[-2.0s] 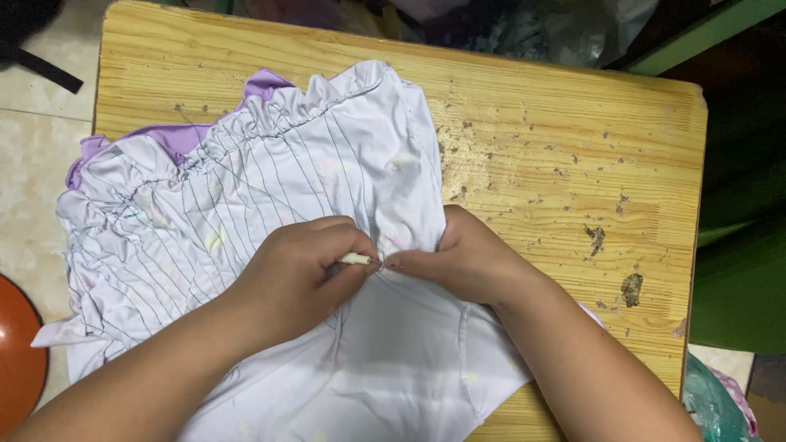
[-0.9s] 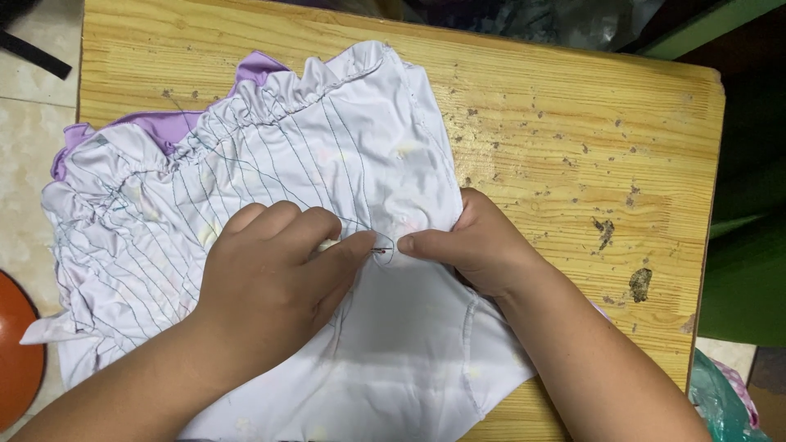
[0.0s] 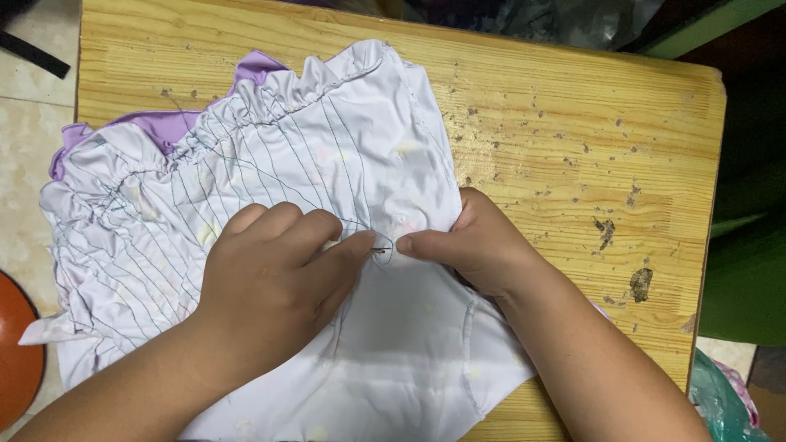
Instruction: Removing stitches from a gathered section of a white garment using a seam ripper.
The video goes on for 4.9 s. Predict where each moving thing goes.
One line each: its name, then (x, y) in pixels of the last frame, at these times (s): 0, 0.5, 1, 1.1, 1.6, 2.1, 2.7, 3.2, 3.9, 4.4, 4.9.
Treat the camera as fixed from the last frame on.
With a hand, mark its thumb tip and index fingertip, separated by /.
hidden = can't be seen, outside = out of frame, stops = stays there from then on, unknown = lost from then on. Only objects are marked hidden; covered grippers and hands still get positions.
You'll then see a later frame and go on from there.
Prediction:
seam ripper with cream handle: (354, 248) (367, 248) (388, 290) (395, 321) (405, 385) (391, 319) (379, 259) stops
left hand: (359, 261)/(369, 237) (358, 259)/(370, 236) (373, 295)/(391, 290) (376, 314)/(395, 312) (382, 377)/(403, 385) (98, 129)/(107, 108) (352, 274)/(374, 247) stops
right hand: (411, 249)/(400, 219) (410, 249)/(400, 219) (410, 245)/(397, 225) (408, 245)/(397, 228) (403, 241)/(402, 236) (406, 240)/(394, 234) (404, 248)/(392, 254) (407, 245)/(396, 247) stops

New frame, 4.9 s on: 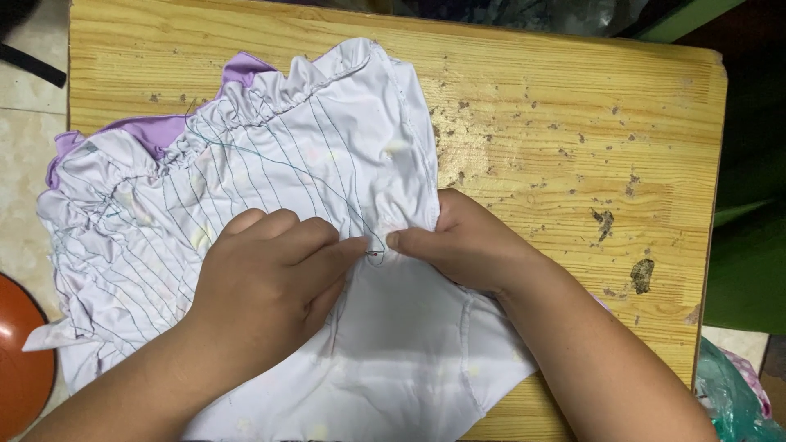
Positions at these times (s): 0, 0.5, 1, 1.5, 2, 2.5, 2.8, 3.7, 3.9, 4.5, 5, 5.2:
seam ripper with cream handle: (368, 253) (371, 260) (366, 375) (352, 247) (372, 246) (373, 247) (374, 248) (352, 247) (347, 247) (367, 249) (368, 251) (370, 257)
left hand: (344, 273)/(364, 244) (342, 271)/(369, 257) (338, 361)/(354, 373) (319, 259)/(342, 239) (345, 255)/(365, 235) (346, 257)/(363, 236) (346, 258)/(366, 237) (219, 311)/(218, 307) (308, 257)/(335, 237) (341, 260)/(360, 239) (341, 264)/(362, 244) (343, 265)/(363, 251)

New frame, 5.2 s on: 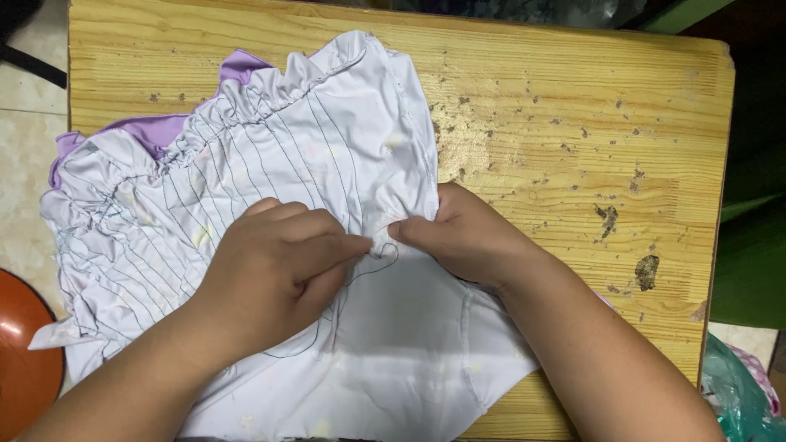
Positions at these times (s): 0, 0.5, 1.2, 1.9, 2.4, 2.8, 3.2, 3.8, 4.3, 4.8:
seam ripper with cream handle: (371, 254) (367, 247) (375, 259) (216, 215) (372, 253) (368, 249) (367, 249) (373, 265) (368, 250) (368, 251)
left hand: (345, 262)/(365, 247) (343, 257)/(361, 238) (346, 269)/(370, 262) (215, 219)/(221, 216) (344, 273)/(364, 245) (343, 267)/(362, 242) (341, 265)/(361, 242) (342, 278)/(370, 264) (341, 262)/(360, 241) (345, 261)/(361, 242)
right hand: (403, 233)/(393, 235) (402, 234)/(393, 235) (400, 233)/(395, 237) (397, 231)/(394, 236) (406, 232)/(395, 221) stops

